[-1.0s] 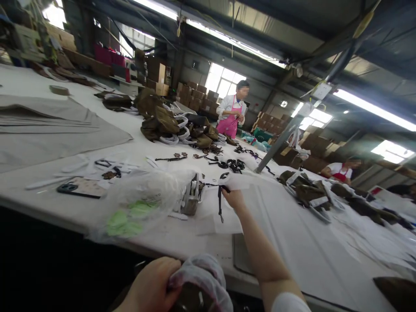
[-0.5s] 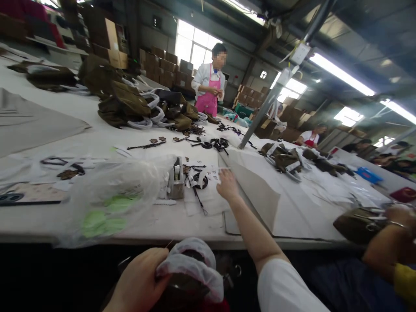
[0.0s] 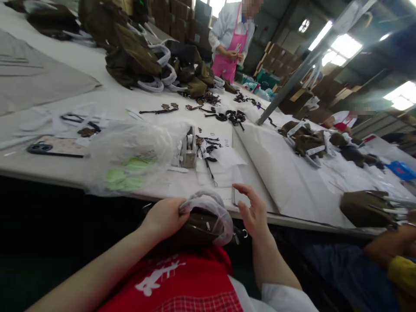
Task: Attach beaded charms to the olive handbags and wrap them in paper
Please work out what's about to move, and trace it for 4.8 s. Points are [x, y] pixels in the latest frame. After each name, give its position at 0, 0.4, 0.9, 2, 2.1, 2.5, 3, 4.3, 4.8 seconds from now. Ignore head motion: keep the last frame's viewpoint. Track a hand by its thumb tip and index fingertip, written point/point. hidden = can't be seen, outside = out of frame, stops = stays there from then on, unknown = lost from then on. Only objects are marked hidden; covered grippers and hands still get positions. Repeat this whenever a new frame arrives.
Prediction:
olive handbag with white-wrapped handles: [195, 227] [182, 237] [187, 232] [189, 226] [189, 226] [189, 226] [189, 226] [181, 239] [186, 231]
coiled black strap: [209, 156] [209, 156] [209, 156] [209, 156] [212, 156] [206, 147] [209, 158] stops
small white wrapping sheet: [229, 158] [229, 158] [226, 162] [220, 153] [220, 153] [225, 153] [228, 162] stops
left hand: [186, 212]/[186, 215] [190, 225]/[186, 226] [195, 219]/[194, 218] [211, 164]/[208, 164] [215, 164]/[212, 160] [211, 154]/[208, 153] [211, 175]/[213, 170] [182, 208]/[190, 202] [149, 250]/[168, 239]
right hand: [235, 202]/[234, 187] [207, 247]/[208, 209] [232, 177]/[231, 164] [228, 159]/[225, 151] [229, 160]/[226, 152] [236, 164]/[232, 155] [226, 174]/[226, 164] [168, 224]/[168, 229] [196, 197]/[193, 201]

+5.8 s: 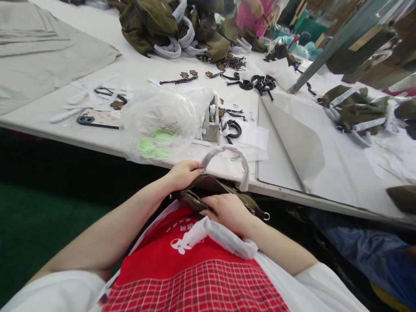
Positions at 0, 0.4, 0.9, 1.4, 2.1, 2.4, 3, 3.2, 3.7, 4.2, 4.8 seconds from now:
olive handbag with white-wrapped handles: [211, 194] [205, 206] [204, 202] [213, 202] [218, 207] [214, 208] [215, 205] [215, 206] [215, 205] [194, 198] [197, 196]
left hand: [206, 171]/[205, 177] [203, 169]/[199, 176] [192, 197]/[197, 190] [205, 180]/[205, 178] [211, 185]/[208, 179] [206, 189]/[208, 182] [205, 185]/[206, 179] [202, 185]/[205, 180] [199, 184]/[203, 179] [191, 168]/[188, 170] [150, 150]/[144, 143]
right hand: [202, 213]/[203, 208] [217, 235]/[220, 237] [189, 218]/[191, 219] [200, 209]/[200, 217] [196, 202]/[197, 209] [214, 192]/[213, 191] [201, 198]/[200, 194] [201, 200]/[199, 197] [201, 207]/[203, 207] unknown

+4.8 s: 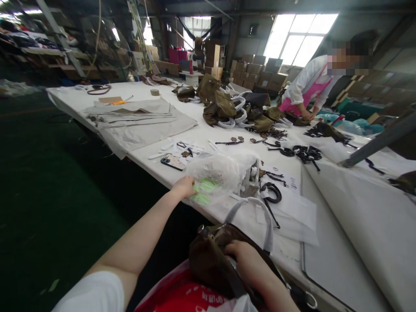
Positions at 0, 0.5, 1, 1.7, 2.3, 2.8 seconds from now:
olive handbag with white-wrapped handles: [224, 260] [226, 261] [225, 261] [242, 270] [243, 274] [242, 283]
small light green tag: hidden [195, 186] [196, 185] [229, 240] [224, 247] hidden
left hand: [197, 193]/[194, 186] [195, 191]/[194, 185] [193, 188]/[195, 187] [225, 233]/[224, 235] [220, 239]/[219, 238] [216, 245]/[215, 249]
right hand: [227, 258]/[223, 263] [227, 257]/[225, 263] [227, 256]/[225, 262] [234, 240]/[229, 247] [226, 245]/[226, 258] [233, 263]/[231, 269]

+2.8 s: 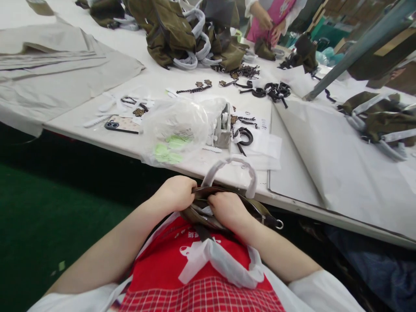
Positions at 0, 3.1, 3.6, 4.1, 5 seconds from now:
olive handbag with white-wrapped handles: [221, 212] hidden hidden [223, 203] [218, 212]

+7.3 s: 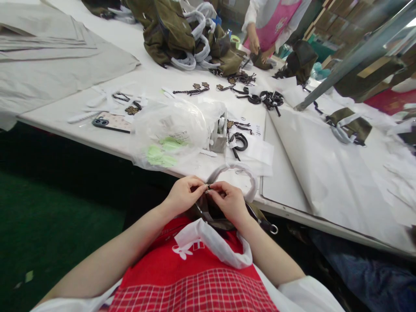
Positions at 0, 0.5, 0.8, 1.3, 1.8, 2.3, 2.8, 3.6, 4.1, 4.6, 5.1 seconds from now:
olive handbag with white-wrapped handles: [218, 212] [216, 215] [218, 218] [216, 216] [228, 210] [233, 215] [228, 213] [217, 221] stops
coiled black strap: [239, 143] [239, 143] [239, 143] [239, 143] [239, 143] [238, 143] [237, 158] [226, 167] stops
left hand: [205, 188]/[207, 193] [200, 196]/[202, 202] [203, 197]/[201, 203] [208, 197]/[204, 200] [233, 156]/[233, 159] [247, 170]/[239, 168] [222, 170]/[218, 174] [203, 195]/[205, 195] [202, 189]/[199, 178] [208, 198]/[206, 201] [208, 200]/[208, 206]
right hand: [211, 193]/[208, 191] [209, 200]/[205, 190] [209, 204]/[206, 210] [212, 198]/[211, 205] [218, 202]/[216, 207] [223, 206]/[220, 210] [222, 202]/[218, 208] [207, 197]/[205, 201] [210, 211]/[210, 198] [212, 200]/[212, 200] [212, 201]/[208, 204]

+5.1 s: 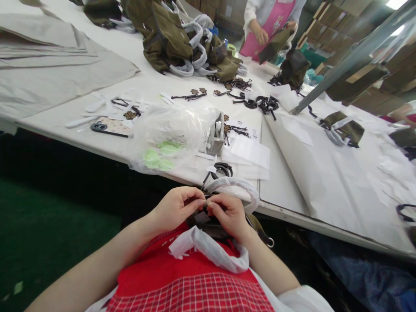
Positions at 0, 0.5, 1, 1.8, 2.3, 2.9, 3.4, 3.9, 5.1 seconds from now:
olive handbag with white-wrapped handles: [214, 224] [215, 224] [220, 223] [214, 222] [214, 214] [217, 214] [223, 215] [232, 209] [216, 204]
coiled black strap: [221, 171] [221, 172] [223, 170] [221, 171] [219, 169] [204, 165] [222, 215] hidden hidden
small white wrapping sheet: [252, 153] [252, 153] [252, 153] [252, 153] [252, 153] [252, 153] [252, 153] [252, 153] [296, 209]
left hand: [205, 202]/[205, 208] [204, 203]/[205, 208] [207, 202]/[207, 206] [203, 201]/[207, 197] [217, 164]/[212, 172] [200, 174]/[199, 174] [216, 217]/[216, 211] [209, 225]/[222, 214] [197, 178]/[192, 170]
right hand: [209, 204]/[205, 206] [210, 204]/[205, 207] [209, 205]/[207, 212] [213, 207]/[209, 214] [220, 234]/[219, 218] [217, 236]/[219, 202] [226, 235]/[223, 202] [254, 196]/[245, 195] [279, 194]/[284, 189]

